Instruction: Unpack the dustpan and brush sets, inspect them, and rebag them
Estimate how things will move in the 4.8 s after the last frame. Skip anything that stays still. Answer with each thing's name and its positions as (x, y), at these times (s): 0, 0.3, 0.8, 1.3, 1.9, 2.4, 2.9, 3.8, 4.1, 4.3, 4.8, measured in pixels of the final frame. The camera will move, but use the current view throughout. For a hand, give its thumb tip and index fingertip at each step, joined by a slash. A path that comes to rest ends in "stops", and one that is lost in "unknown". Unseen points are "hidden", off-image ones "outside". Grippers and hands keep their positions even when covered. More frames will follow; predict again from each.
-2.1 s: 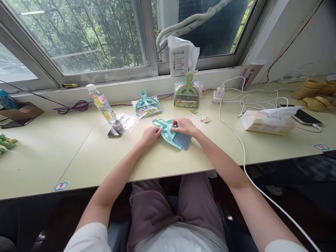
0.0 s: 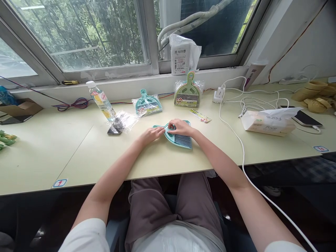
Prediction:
teal plastic dustpan: (175, 135) (175, 135) (173, 132) (170, 125) (161, 121) (162, 122) (162, 122) (164, 119) (164, 119) (164, 119) (159, 113)
small teal hand brush: (176, 136) (177, 136) (175, 133) (171, 127) (161, 121) (162, 123) (162, 122) (164, 120) (165, 120) (165, 120) (160, 113)
colorful paper label card: (201, 115) (201, 115) (201, 115) (201, 115) (184, 124) (185, 125) (179, 130) (167, 128) (168, 128) (168, 127) (165, 120)
left hand: (159, 132)/(164, 132) (159, 132)/(163, 132) (159, 125)/(161, 119) (169, 130)/(164, 117) (157, 124)/(152, 118) (158, 125)/(153, 119) (157, 124)/(152, 119) (161, 121)/(155, 115) (163, 127)/(154, 115) (162, 127)/(153, 115) (159, 121)/(145, 111)
right hand: (168, 132)/(170, 130) (169, 132)/(170, 130) (168, 127)/(170, 125) (172, 117)/(173, 118) (185, 120)/(183, 118) (184, 121)/(182, 115) (184, 123)/(185, 122) (175, 122)/(175, 121) (175, 122)/(175, 121) (176, 121)/(175, 118) (171, 118)/(173, 114)

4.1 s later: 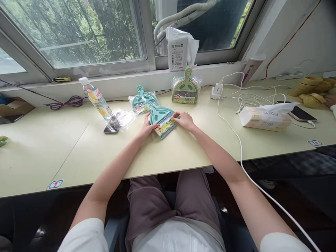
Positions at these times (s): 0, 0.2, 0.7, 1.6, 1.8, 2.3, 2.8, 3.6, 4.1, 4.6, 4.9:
teal plastic dustpan: (162, 117) (161, 116) (156, 111) (159, 112) stops
small teal hand brush: (163, 118) (162, 117) (157, 111) (160, 112) stops
colorful paper label card: (166, 126) (166, 125) (163, 117) (165, 117) stops
left hand: (161, 125)/(152, 112) (160, 124)/(151, 112) (156, 119)/(141, 108) (159, 119)/(146, 108) (158, 119)/(146, 108) (159, 120)/(149, 109) stops
right hand: (173, 119)/(173, 118) (173, 118)/(173, 116) (169, 115)/(171, 111) (168, 115)/(167, 114) (167, 116)/(166, 115) stops

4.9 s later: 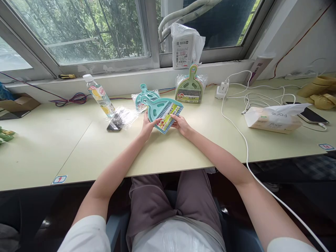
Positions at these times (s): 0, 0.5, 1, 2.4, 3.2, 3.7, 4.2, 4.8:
clear plastic bag: (125, 116) (125, 116) (125, 116) (122, 116) (124, 104) (144, 110) (139, 113) (137, 105)
left hand: (162, 119)/(152, 108) (162, 119)/(152, 108) (162, 119)/(152, 108) (144, 114)/(136, 106) (132, 113)/(138, 116) (135, 119)/(144, 115) (142, 118)/(141, 117) (133, 113)/(134, 113)

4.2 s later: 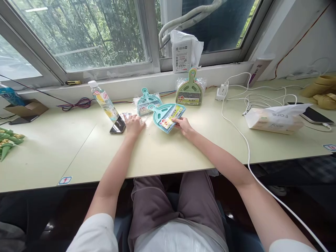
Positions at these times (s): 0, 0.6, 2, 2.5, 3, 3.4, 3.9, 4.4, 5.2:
teal plastic dustpan: (167, 115) (166, 116) (169, 112) (166, 111) (166, 111) (167, 111) (167, 109) stops
small teal hand brush: (167, 115) (166, 116) (169, 112) (167, 111) (166, 111) (167, 111) (168, 109) stops
clear plastic bag: (141, 115) (139, 108) (152, 104) (151, 100) (152, 102) (155, 102) (157, 102) (158, 102) (160, 101)
left hand: (144, 121)/(142, 120) (135, 116)/(136, 116) (156, 118)/(157, 118) (141, 111)/(134, 107) (153, 114)/(157, 112) (157, 116)/(161, 113) (162, 119)/(165, 115) (166, 121)/(166, 117) (164, 120)/(165, 117)

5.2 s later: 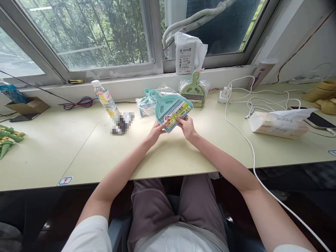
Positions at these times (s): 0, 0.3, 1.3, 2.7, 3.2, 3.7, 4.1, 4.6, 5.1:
clear plastic bag: (164, 102) (165, 103) (164, 104) (169, 105) (173, 108) (172, 111) (172, 113) stops
left hand: (168, 121)/(168, 118) (166, 119)/(167, 116) (165, 121)/(163, 116) (169, 123)/(169, 120) (175, 126)/(177, 123) (168, 121)/(168, 118) (165, 119)/(166, 117) (162, 116)/(164, 116) (156, 114)/(165, 114)

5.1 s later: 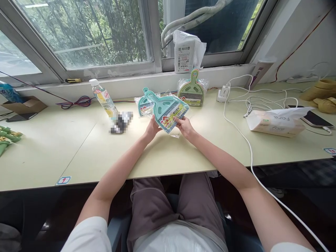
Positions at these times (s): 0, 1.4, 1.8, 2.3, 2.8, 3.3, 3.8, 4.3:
teal plastic dustpan: (169, 111) (168, 111) (168, 112) (168, 113) (159, 111) (163, 113) (164, 113) (165, 114)
small teal hand brush: (170, 111) (169, 112) (169, 112) (169, 114) (159, 112) (163, 114) (165, 114) (166, 115)
colorful paper label card: (174, 116) (173, 117) (173, 118) (173, 119) (164, 115) (166, 119) (168, 120) (169, 121)
clear plastic bag: (170, 113) (169, 114) (169, 115) (169, 116) (162, 114) (164, 117) stops
left hand: (154, 113)/(164, 113) (167, 124)/(168, 119) (166, 125)/(167, 119) (166, 125)/(166, 119) (155, 120)/(157, 115) (156, 121)/(158, 117) (158, 124)/(164, 119) (159, 126)/(166, 120)
right hand: (172, 117)/(174, 115) (172, 118)/(173, 116) (173, 118)/(172, 117) (174, 117)/(173, 118) (186, 109)/(181, 107) (182, 111)/(178, 110) (183, 110)/(179, 113) (180, 113)/(178, 108)

